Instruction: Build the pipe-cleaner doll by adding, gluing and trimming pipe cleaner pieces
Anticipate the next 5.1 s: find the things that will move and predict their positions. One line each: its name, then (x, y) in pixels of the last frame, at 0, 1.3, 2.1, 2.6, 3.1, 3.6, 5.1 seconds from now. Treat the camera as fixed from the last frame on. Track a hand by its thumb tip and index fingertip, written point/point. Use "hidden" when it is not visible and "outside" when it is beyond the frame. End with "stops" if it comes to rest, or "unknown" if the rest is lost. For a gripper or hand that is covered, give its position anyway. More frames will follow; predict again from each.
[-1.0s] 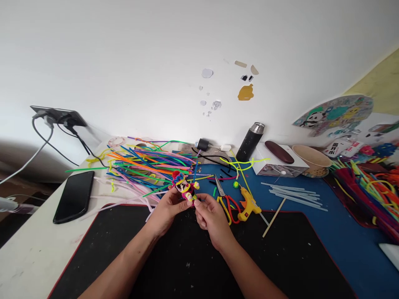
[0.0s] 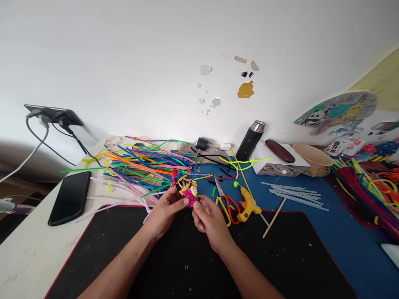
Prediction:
pink and yellow pipe-cleaner doll: (187, 190) (181, 198) (179, 197) (179, 196) (183, 197) (194, 189) (180, 187)
left hand: (190, 198)/(188, 191) (187, 207)/(188, 185) (188, 206)/(188, 186) (187, 204)/(186, 183) (191, 206)/(189, 178) (190, 201)/(186, 193) (183, 192)/(183, 189)
right hand: (193, 199)/(190, 201) (201, 195)/(192, 216) (201, 196)/(194, 219) (202, 196)/(195, 222) (199, 199)/(195, 217) (201, 200)/(199, 206) (218, 189)/(215, 194)

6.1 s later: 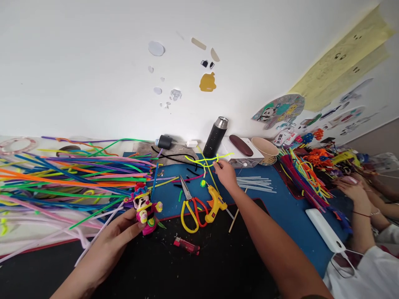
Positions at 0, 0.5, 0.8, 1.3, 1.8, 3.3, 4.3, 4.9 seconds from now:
pink and yellow pipe-cleaner doll: (145, 210) (121, 202) (98, 198) (111, 202) (128, 208) (139, 215) (141, 215) (139, 212)
bent neon yellow pipe cleaner: (202, 164) (203, 167) (204, 174) (202, 196) (201, 224) (205, 181) (204, 185) (202, 183)
wavy neon yellow pipe cleaner: (215, 158) (215, 158) (215, 158) (215, 158) (215, 158) (215, 158) (215, 171) (210, 168)
left hand: (147, 219)/(150, 208) (123, 209)/(128, 197) (99, 205)/(109, 196) (112, 210)/(123, 200) (126, 223)/(137, 211) (136, 225)/(147, 215) (137, 228)/(148, 220) (134, 222)/(140, 211)
right hand: (214, 161)/(214, 168) (215, 163)/(220, 173) (215, 166)/(217, 177) (206, 177)/(205, 191) (203, 186)/(202, 204) (215, 163)/(216, 172) (215, 157)/(213, 167) (209, 159)/(205, 167)

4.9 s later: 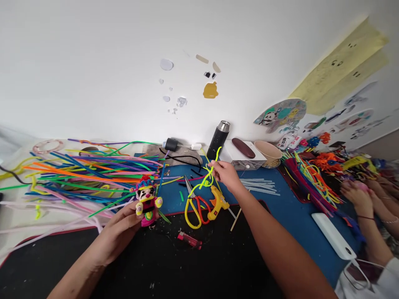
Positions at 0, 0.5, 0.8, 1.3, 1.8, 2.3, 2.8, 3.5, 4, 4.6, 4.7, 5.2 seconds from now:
pink and yellow pipe-cleaner doll: (148, 204) (149, 206) (147, 204) (145, 202) (143, 199) (139, 198) (132, 195) (145, 203) (141, 202) (139, 202) (137, 201) (143, 205)
long straight yellow pipe cleaner: hidden (217, 186) (218, 183) (228, 197) (229, 190) (175, 229) (164, 256) (157, 269) (161, 260) (164, 252) (169, 249) (175, 243)
left hand: (143, 212)/(148, 204) (144, 215)/(150, 205) (144, 214)/(149, 203) (143, 211)/(148, 202) (142, 210)/(148, 207) (138, 207)/(144, 205) (133, 201)/(142, 194) (146, 215)/(155, 204) (141, 215)/(147, 209) (139, 213)/(148, 206) (137, 211)/(147, 204) (140, 215)/(152, 207)
right hand: (211, 159)/(208, 168) (215, 181)/(219, 181) (219, 182)/(220, 186) (227, 197)/(233, 208) (227, 194)/(236, 209) (177, 247)/(189, 250) (166, 268)/(171, 267) (147, 237)/(150, 237) (153, 221)/(159, 224) (156, 216)/(158, 223) (160, 214)/(160, 217) (165, 206)/(162, 209)

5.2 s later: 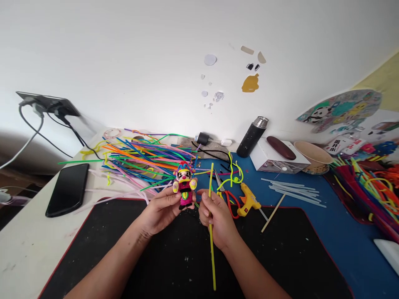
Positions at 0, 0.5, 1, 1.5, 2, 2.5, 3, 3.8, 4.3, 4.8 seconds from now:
pink and yellow pipe-cleaner doll: (185, 187) (189, 192) (193, 196) (196, 194) (196, 194) (190, 191) (183, 183) (179, 182) (182, 182) (184, 182)
long straight yellow pipe cleaner: (211, 227) (209, 225) (209, 224) (210, 223) (211, 222) (211, 220) (215, 222) (215, 243) (218, 247) (221, 249)
left hand: (183, 195)/(191, 190) (188, 202)/(197, 195) (189, 205)/(198, 195) (191, 204)/(198, 190) (190, 205)/(197, 190) (189, 200)/(197, 189) (183, 189)/(184, 181) (186, 188)/(184, 182) (187, 187)/(186, 179) (190, 189)/(189, 181)
right hand: (203, 191)/(198, 195) (202, 188)/(199, 207) (201, 190)/(198, 205) (204, 188)/(201, 199) (204, 189)/(202, 198) (204, 189)/(198, 195) (210, 192)/(195, 198) (197, 216)/(189, 223) (197, 219)/(191, 218) (198, 217)/(193, 218)

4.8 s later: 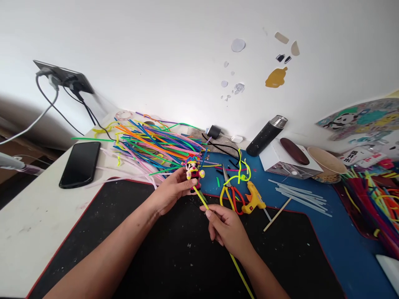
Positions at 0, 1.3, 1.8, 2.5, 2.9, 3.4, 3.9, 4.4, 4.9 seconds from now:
pink and yellow pipe-cleaner doll: (194, 172) (196, 175) (197, 176) (198, 178) (199, 180) (200, 181) (201, 183) (201, 184) (199, 179)
long straight yellow pipe cleaner: (224, 241) (224, 240) (226, 239) (229, 241) (230, 243) (231, 240) stops
left hand: (200, 179)/(199, 172) (200, 190)/(200, 173) (200, 190)/(201, 173) (202, 193)/(202, 174) (200, 198)/(202, 175) (200, 199)/(203, 178) (201, 200)/(205, 181) (201, 201)/(205, 181) (203, 196)/(203, 175)

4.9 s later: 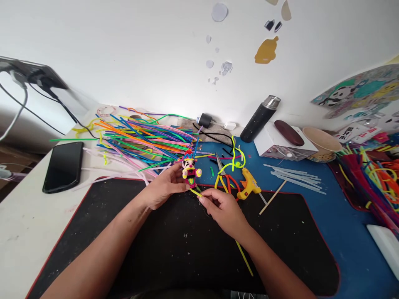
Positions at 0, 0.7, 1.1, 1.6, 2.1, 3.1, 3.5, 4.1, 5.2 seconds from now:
long straight yellow pipe cleaner: (228, 227) (232, 222) (230, 222) (225, 223) (222, 224) (218, 225) (217, 226) (215, 225) (215, 222)
right hand: (200, 197)/(198, 200) (203, 192)/(200, 196) (203, 190)/(201, 195) (200, 189)/(197, 199) (199, 188)/(194, 198) (197, 187)/(191, 198) stops

